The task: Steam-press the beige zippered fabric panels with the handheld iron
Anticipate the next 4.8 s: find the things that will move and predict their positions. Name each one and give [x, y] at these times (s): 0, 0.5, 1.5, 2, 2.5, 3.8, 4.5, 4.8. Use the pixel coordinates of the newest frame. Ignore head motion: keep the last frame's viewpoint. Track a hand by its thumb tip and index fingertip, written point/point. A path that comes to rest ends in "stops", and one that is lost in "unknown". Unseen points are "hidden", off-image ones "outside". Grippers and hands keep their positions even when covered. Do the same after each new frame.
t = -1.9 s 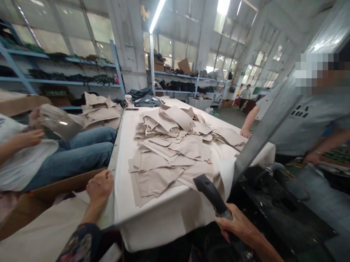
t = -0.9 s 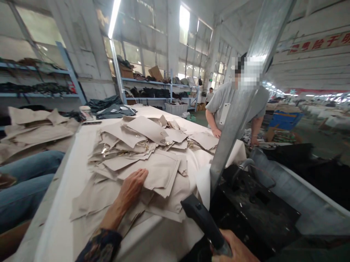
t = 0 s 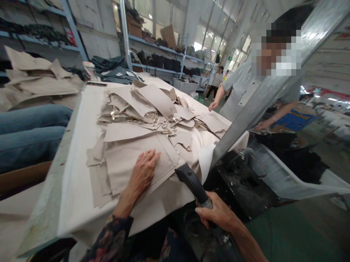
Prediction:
black handheld iron with hose: [192, 185] [197, 168] [191, 180] [199, 190] [200, 179] [173, 154] [175, 149] [196, 153]
beige zippered fabric panel: [138, 156] [138, 154] [137, 155] hidden hidden [149, 170] [151, 172] [155, 169]
right hand: [197, 210]/[199, 209] [196, 187]/[201, 191] [198, 208]/[197, 193] [204, 229]/[206, 223] [203, 208]/[205, 208] [173, 169]/[177, 171] [172, 160]/[177, 165] [194, 168]/[199, 173]

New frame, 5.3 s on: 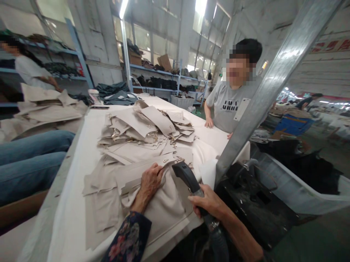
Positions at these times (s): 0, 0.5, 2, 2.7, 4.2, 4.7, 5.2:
black handheld iron with hose: [189, 180] [207, 173] [174, 172] [251, 222] [251, 258] [215, 217] [214, 182]
beige zippered fabric panel: [157, 198] [153, 187] [160, 202] [165, 204] [175, 206] [172, 204] [170, 203]
left hand: [164, 169]/[163, 174] [150, 151]/[150, 152] [171, 187]/[172, 188] [174, 187]/[173, 183] [186, 188]/[188, 190] unknown
right hand: [188, 197]/[194, 201] [206, 191]/[212, 199] [172, 183]/[177, 188] [256, 248]/[260, 256] outside outside/[226, 261] [215, 212]/[220, 213]

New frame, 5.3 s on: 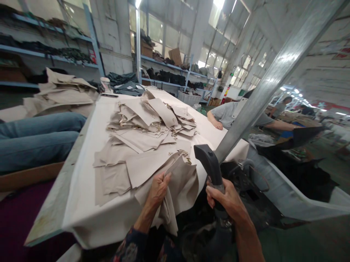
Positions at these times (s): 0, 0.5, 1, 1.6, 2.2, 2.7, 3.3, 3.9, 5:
black handheld iron with hose: [211, 167] [211, 188] [181, 201] [161, 194] [121, 186] [112, 161] [113, 170] [166, 155] [157, 143]
beige zippered fabric panel: [163, 180] [146, 169] [144, 172] [143, 175] [145, 175] [148, 181] [146, 183] [143, 187] [143, 185]
left hand: [173, 174]/[176, 176] [129, 161]/[136, 160] unknown
right hand: [205, 187]/[208, 190] [208, 214]/[212, 217] [183, 237]/[187, 235] [165, 227]/[168, 224] [127, 212]/[132, 211] [111, 178]/[119, 179] [115, 188]/[122, 188] [165, 169]/[170, 172] [154, 151]/[160, 156]

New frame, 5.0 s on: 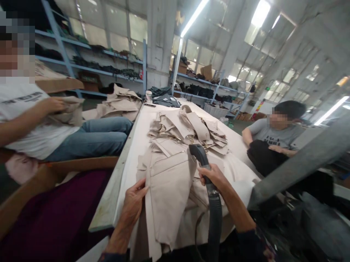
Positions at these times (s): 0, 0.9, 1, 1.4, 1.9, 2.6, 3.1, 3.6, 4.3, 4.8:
black handheld iron with hose: [201, 161] [191, 211] [185, 215] [139, 206] [140, 214] [73, 246] [130, 210] [166, 187] [173, 178] [154, 183]
beige zippered fabric panel: [168, 195] [86, 174] [84, 178] [65, 199] stops
beige zippered fabric panel: [170, 147] [170, 147] [170, 147] [170, 147] [170, 147] [170, 147] [170, 147] [181, 150] [195, 155] [203, 170]
left hand: [153, 185]/[152, 175] [4, 178]/[26, 170] [23, 182]/[37, 177] [138, 227]/[153, 215] [143, 236]/[154, 224] [77, 257]/[102, 248] [134, 219]/[145, 220] [174, 193]/[173, 198] [181, 184]/[177, 188] [161, 189]/[160, 193]
right hand: [199, 169]/[203, 175] [192, 254]/[201, 259] [183, 254]/[191, 254] [130, 231]/[139, 226] [140, 252]/[143, 224] [166, 188]/[171, 174] [182, 179]/[183, 170] unknown

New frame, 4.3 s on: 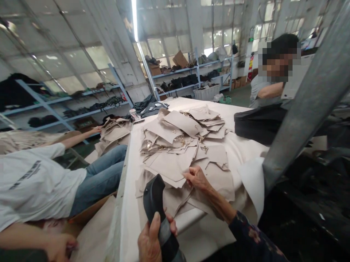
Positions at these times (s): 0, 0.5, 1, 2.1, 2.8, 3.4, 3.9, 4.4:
black handheld iron with hose: [155, 204] [135, 220] [144, 236] [156, 230] [156, 210] [170, 187] [167, 179] [181, 184]
beige zippered fabric panel: [172, 164] [187, 181] [187, 183] [190, 180] [192, 179] [199, 191] [203, 195] [206, 198]
left hand: [162, 209]/[166, 211] [142, 226]/[149, 225] [150, 246]/[160, 245] [162, 230]/[169, 238] [163, 210]/[170, 215] [178, 192]/[183, 202] [176, 183]/[179, 191] [191, 187]/[193, 198]
right hand: [184, 175]/[189, 179] [214, 198]/[221, 208] [187, 188]/[186, 173] [186, 190]/[186, 175] [186, 187]/[186, 175] [185, 155]/[186, 160] [185, 165]/[190, 167] [184, 166]/[190, 167]

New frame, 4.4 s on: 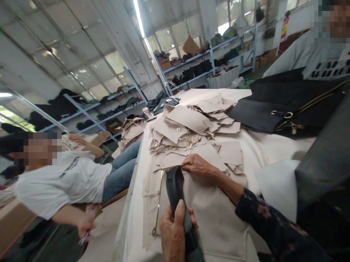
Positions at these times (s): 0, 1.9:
black handheld iron with hose: [176, 192] [173, 174]
beige zippered fabric panel: [211, 207] [205, 185]
left hand: [186, 198]/[191, 210] [179, 182]/[185, 190]
right hand: [184, 168]/[192, 170] [210, 143]/[209, 141]

